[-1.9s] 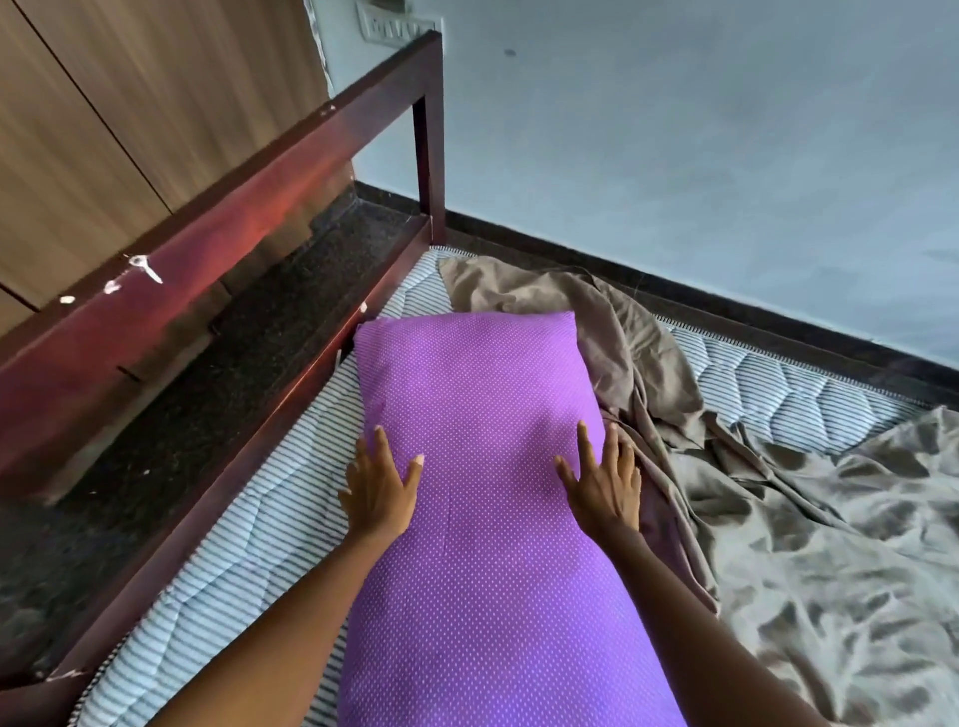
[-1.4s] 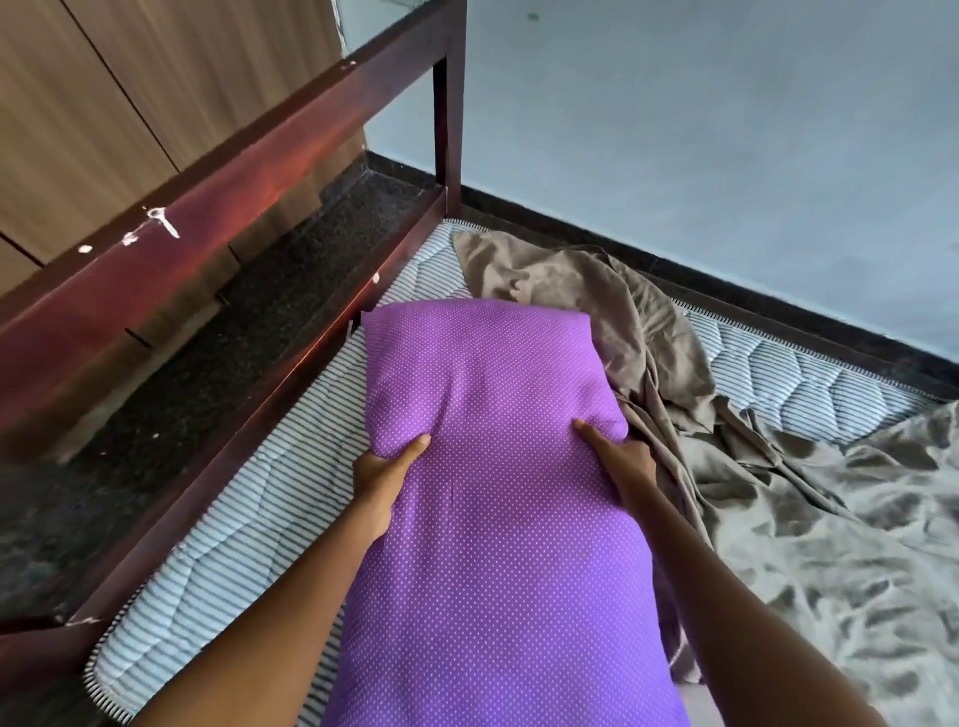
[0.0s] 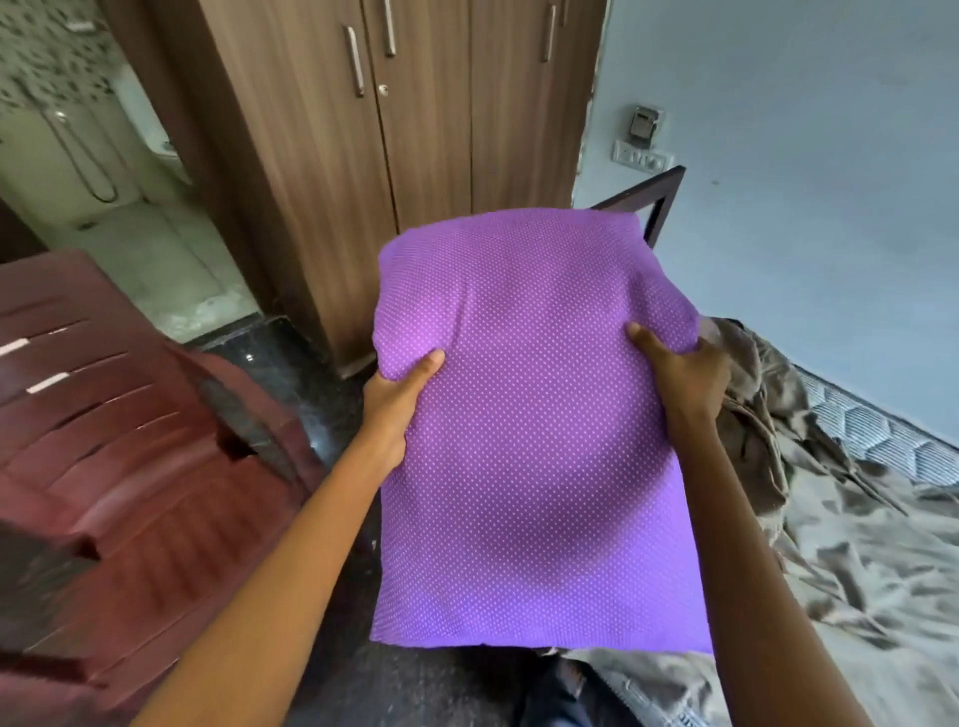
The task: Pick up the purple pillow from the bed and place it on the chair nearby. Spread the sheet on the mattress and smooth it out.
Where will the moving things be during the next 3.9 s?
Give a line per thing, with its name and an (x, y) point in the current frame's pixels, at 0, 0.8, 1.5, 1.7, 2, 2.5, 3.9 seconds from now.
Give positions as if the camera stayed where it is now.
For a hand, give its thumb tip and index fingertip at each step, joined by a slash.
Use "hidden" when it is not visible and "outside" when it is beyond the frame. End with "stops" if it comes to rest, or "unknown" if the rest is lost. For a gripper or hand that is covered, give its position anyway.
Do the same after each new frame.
purple dotted pillow: (536, 435) (201, 477) (179, 476) (194, 480) (206, 489) (205, 523) (205, 523)
grey-beige bed sheet: (839, 570) hidden hidden hidden hidden hidden (912, 651)
left hand: (441, 353)/(429, 350) outside outside outside (24, 481)/outside (45, 446)/(36, 444) (604, 491)/(611, 493)
right hand: (630, 317)/(661, 353) (119, 335)/(184, 342) (128, 372)/(154, 363) (156, 402)/(178, 390) (157, 404)/(199, 390) (147, 395)/(164, 381) (654, 497)/(652, 497)

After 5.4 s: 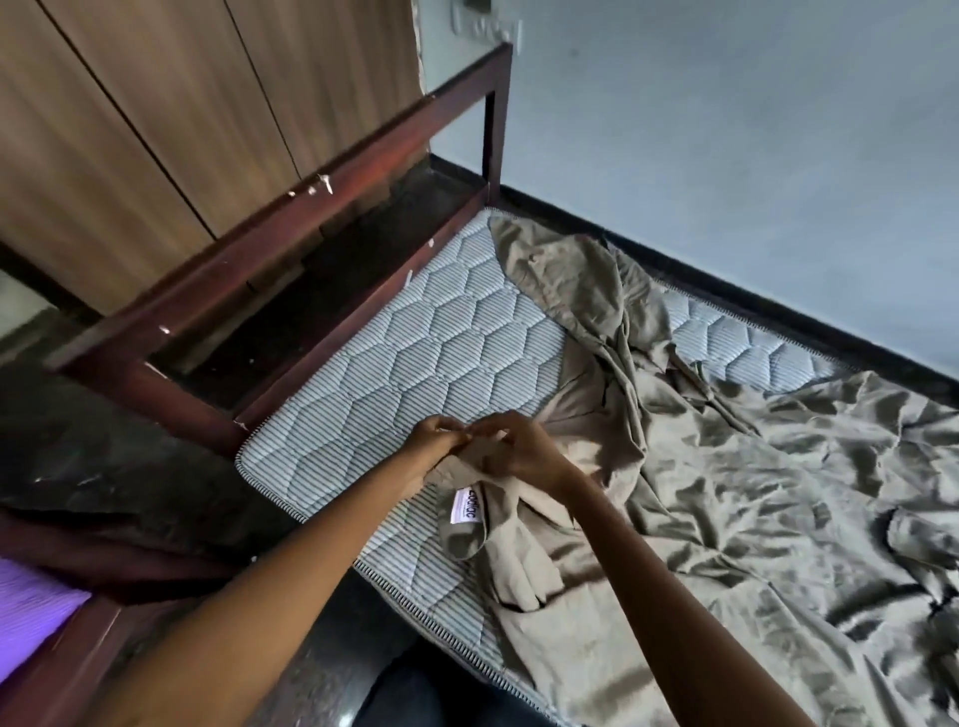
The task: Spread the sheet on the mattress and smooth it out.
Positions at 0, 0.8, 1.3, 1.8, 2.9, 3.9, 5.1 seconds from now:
grey-beige bed sheet: (734, 517) (650, 479) (507, 444) (457, 410) (453, 364) (470, 362) (469, 340)
left hand: (469, 434)/(465, 431) (350, 392)/(342, 396) (241, 377)/(235, 376) (269, 351)/(276, 357) (331, 331)/(330, 334) (357, 330)/(354, 338) (366, 305)/(382, 314)
right hand: (482, 458)/(468, 438) (403, 429)/(407, 417) (434, 337)/(466, 355) (359, 308)/(353, 303) (341, 337)/(334, 330) (419, 327)/(424, 328) (428, 295)/(426, 296)

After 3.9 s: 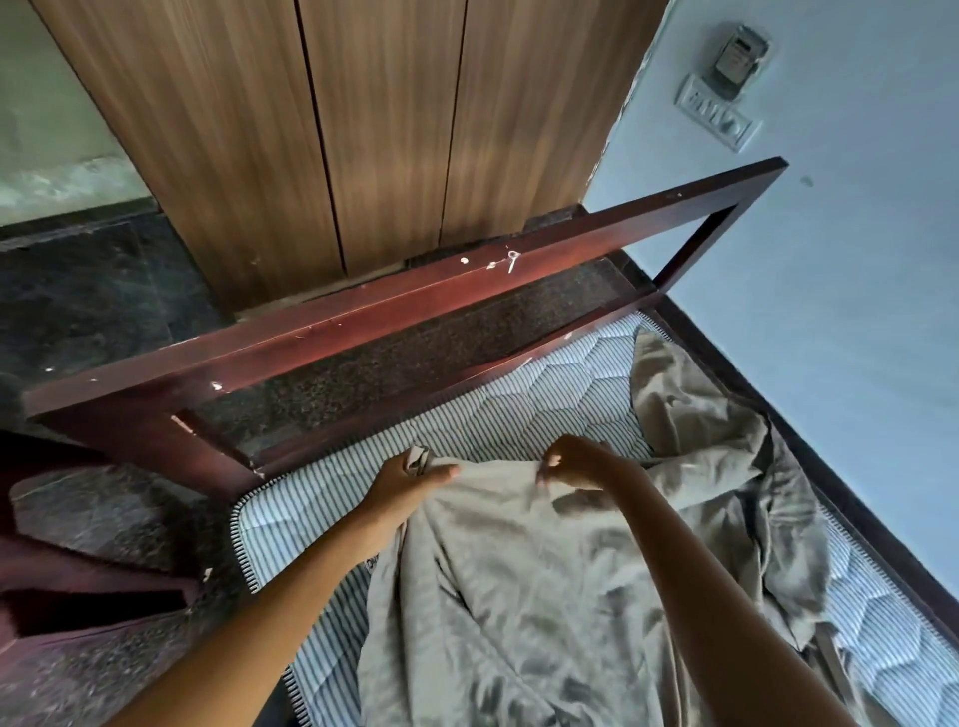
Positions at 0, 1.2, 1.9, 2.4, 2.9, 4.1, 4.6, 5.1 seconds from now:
grey-beige bed sheet: (592, 592) (609, 569) (586, 589) (576, 595) (577, 601) (595, 612) (601, 623) (619, 626)
left hand: (460, 468)/(448, 469) (490, 449)/(503, 466) (502, 462)/(498, 476) (501, 459)/(479, 462) (542, 488)/(505, 508) (542, 471)/(520, 472) (553, 442)/(553, 471) (545, 400)/(555, 427)
right hand: (535, 483)/(537, 483) (563, 444)/(564, 454) (560, 479)/(536, 459) (577, 452)/(566, 453) (559, 418)/(555, 423) (603, 446)/(606, 456) (553, 467)/(572, 471) (559, 457)/(558, 447)

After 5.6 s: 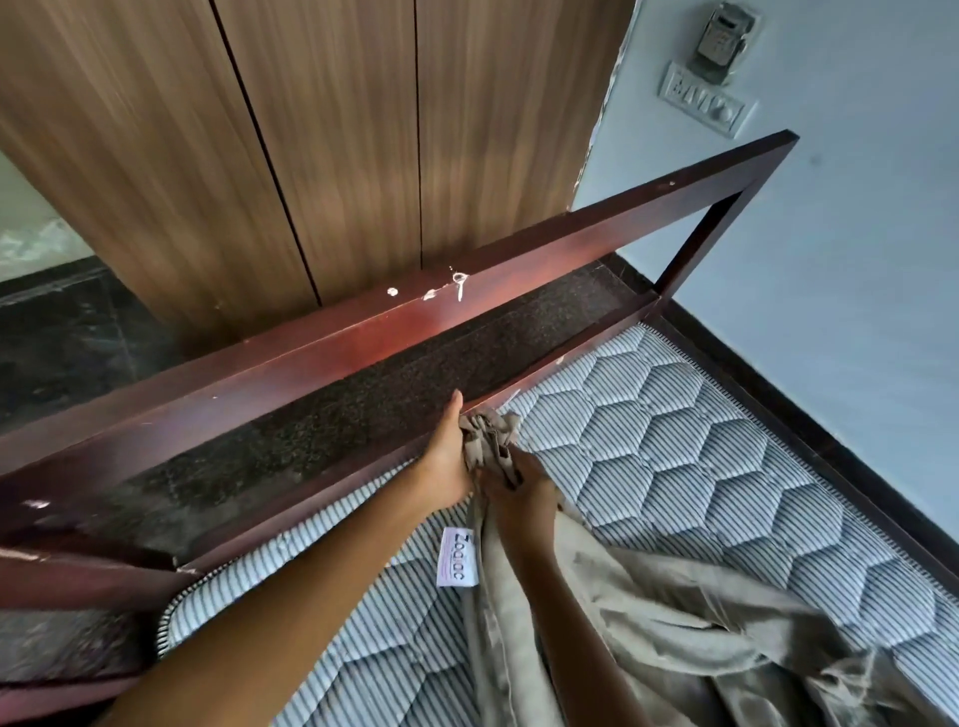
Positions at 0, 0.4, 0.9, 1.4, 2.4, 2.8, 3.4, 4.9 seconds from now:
grey-beige bed sheet: (637, 637) (593, 585) (575, 557) (560, 549) (575, 545) (589, 552) (610, 563) (572, 558)
left hand: (460, 392)/(506, 426) (465, 371)/(476, 367) (445, 401)/(457, 400) (444, 406)/(461, 408) (434, 366)/(434, 358) unknown
right hand: (481, 469)/(491, 450) (481, 454)/(475, 442) (474, 446)/(476, 429) (473, 430)/(488, 421) (462, 430)/(483, 410) (453, 424)/(471, 394) (454, 443)/(473, 412) (429, 463)/(422, 463)

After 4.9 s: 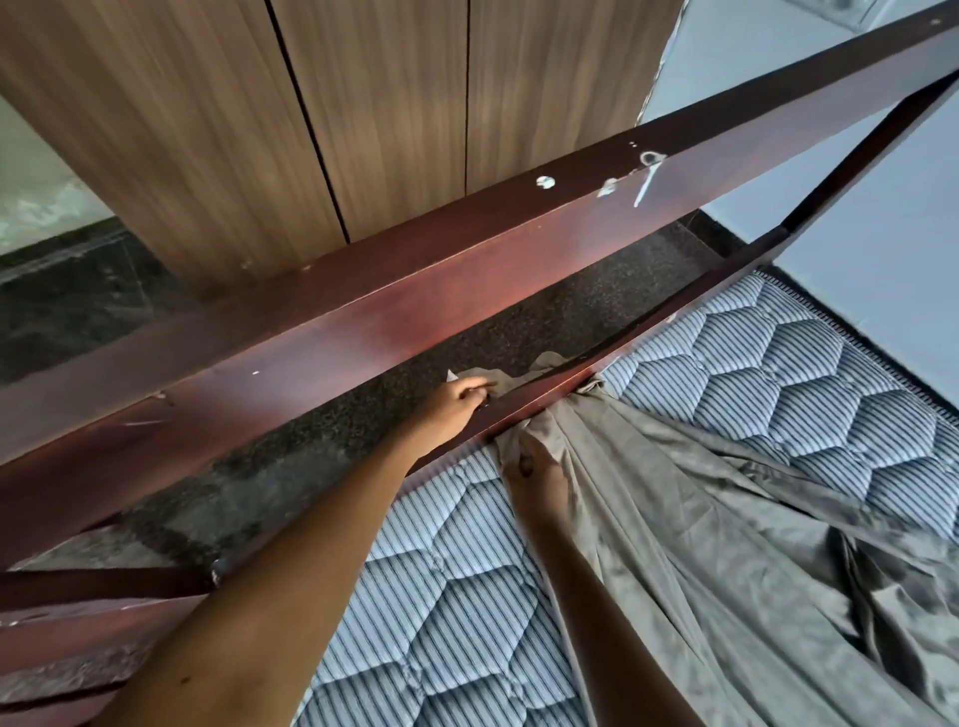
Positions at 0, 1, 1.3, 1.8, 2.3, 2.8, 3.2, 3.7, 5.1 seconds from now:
grey-beige bed sheet: (719, 577) (663, 593) (626, 590) (598, 586) (610, 594) (617, 646) (616, 707) outside outside
left hand: (479, 393)/(486, 385) (377, 430)/(400, 423) (310, 449)/(322, 454) (255, 485)/(239, 490) (320, 553)/(343, 519) (226, 714)/(265, 647) (188, 659)/(198, 669) (165, 673)/(152, 686) outside/(226, 724)
right hand: (515, 451)/(505, 451) (424, 533)/(417, 528) (345, 595)/(334, 571) (251, 653)/(244, 622) (271, 692)/(275, 651) (283, 716)/(260, 655) outside/(203, 664) outside/(191, 661) outside

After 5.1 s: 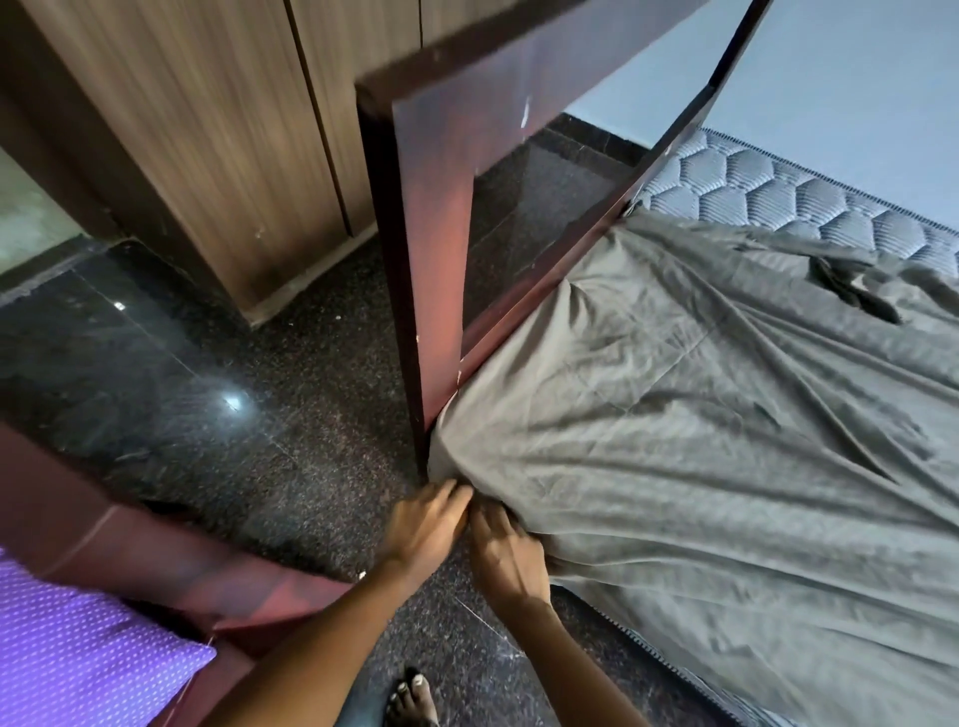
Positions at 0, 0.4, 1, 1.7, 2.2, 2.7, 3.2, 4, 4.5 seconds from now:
grey-beige bed sheet: (742, 450) (900, 470) stops
left hand: (447, 546)/(461, 511) (500, 476)/(519, 437) outside outside outside (582, 39)/(635, 30) (617, 68)/(640, 98) (579, 159)/(592, 189) (598, 203)/(601, 206)
right hand: (473, 570)/(469, 523) (511, 488)/(498, 467) outside outside outside (547, 66)/(603, 68) (604, 55)/(606, 101) (581, 162)/(605, 179) (596, 210)/(603, 214)

